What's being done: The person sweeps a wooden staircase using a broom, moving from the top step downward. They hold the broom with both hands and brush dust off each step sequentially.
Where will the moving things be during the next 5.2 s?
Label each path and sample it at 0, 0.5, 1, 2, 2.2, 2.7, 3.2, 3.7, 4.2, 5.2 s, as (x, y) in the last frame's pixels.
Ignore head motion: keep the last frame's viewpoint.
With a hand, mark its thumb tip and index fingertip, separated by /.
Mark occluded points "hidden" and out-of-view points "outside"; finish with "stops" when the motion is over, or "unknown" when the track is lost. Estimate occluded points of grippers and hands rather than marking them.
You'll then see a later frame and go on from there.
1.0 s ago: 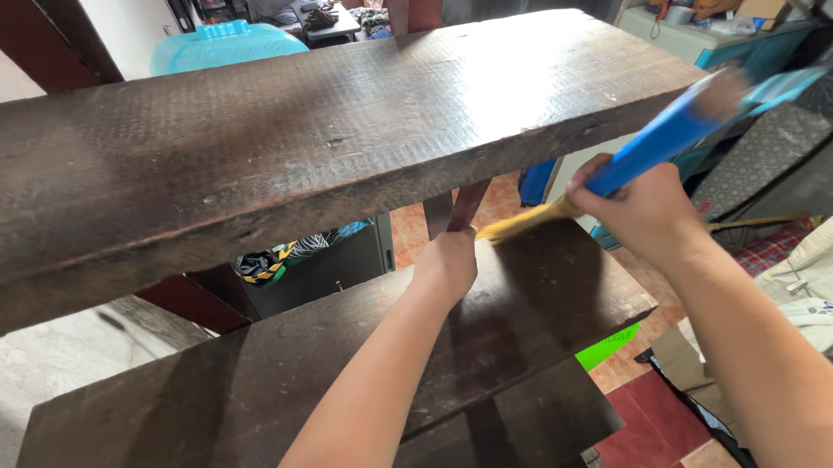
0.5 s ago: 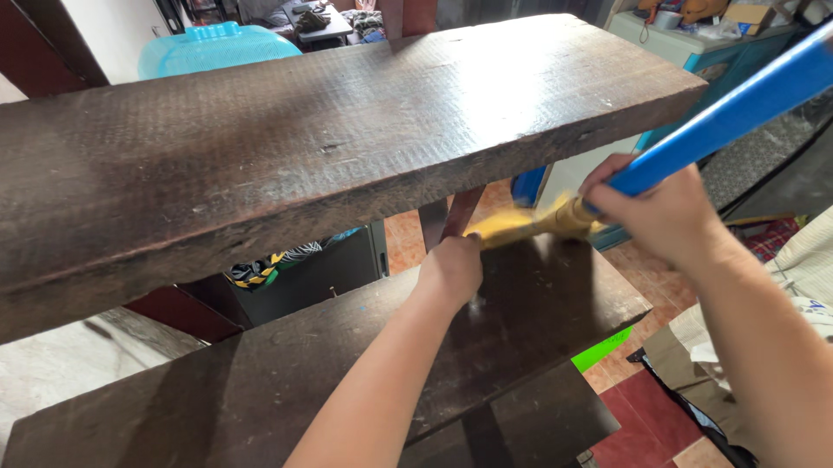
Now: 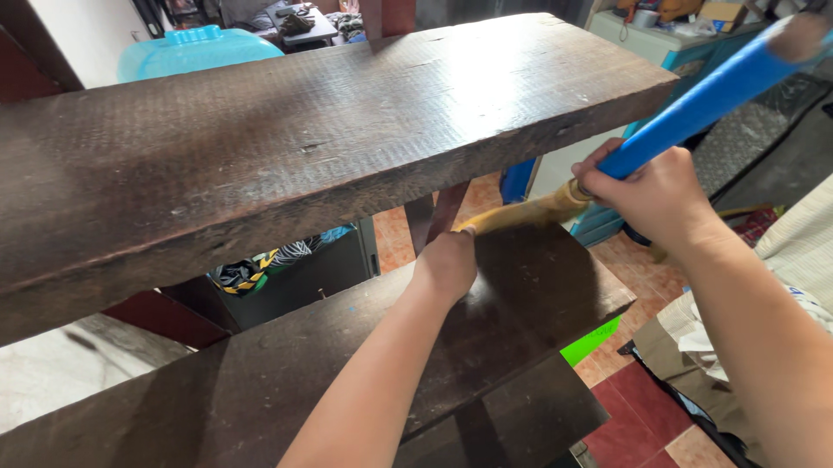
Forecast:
straw broom with blue handle: (579, 191) (632, 170) (660, 202) (669, 210) (644, 213) (483, 213) (249, 301) outside outside outside
left hand: (463, 249)/(466, 236) (486, 258)/(491, 240) (495, 284)/(499, 265) (499, 287)/(494, 258) (498, 287)/(496, 247) (431, 279)/(426, 219) (213, 338)/(209, 301) outside outside outside
right hand: (579, 171)/(586, 170) (644, 123)/(648, 130) (663, 142)/(672, 153) (660, 151)/(672, 163) (642, 157)/(648, 157) (475, 160)/(489, 184) (182, 262)/(216, 277) outside outside outside

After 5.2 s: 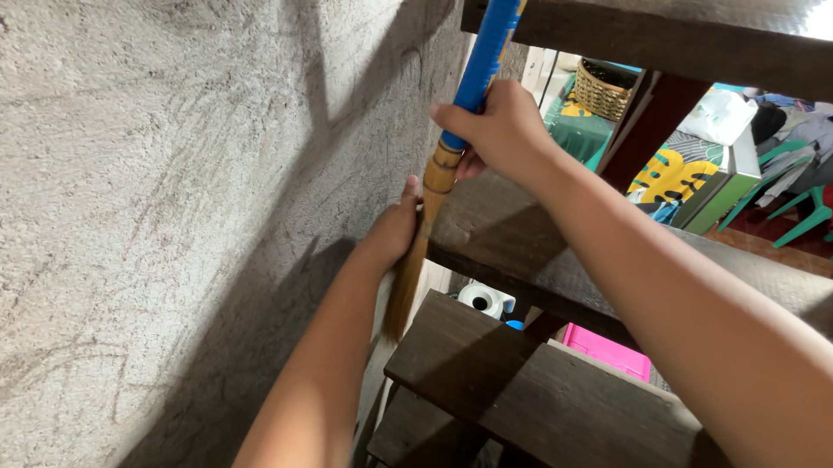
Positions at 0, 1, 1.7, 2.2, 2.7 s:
straw broom with blue handle: (441, 169) (502, 372) (711, 467) outside outside
left hand: (410, 180)/(424, 204) (469, 315)/(446, 295) (650, 425)/(651, 378) (630, 395)/(624, 378) (573, 341)/(574, 330)
right hand: (437, 108)/(459, 132) (544, 402)/(520, 370) outside outside/(729, 461) outside

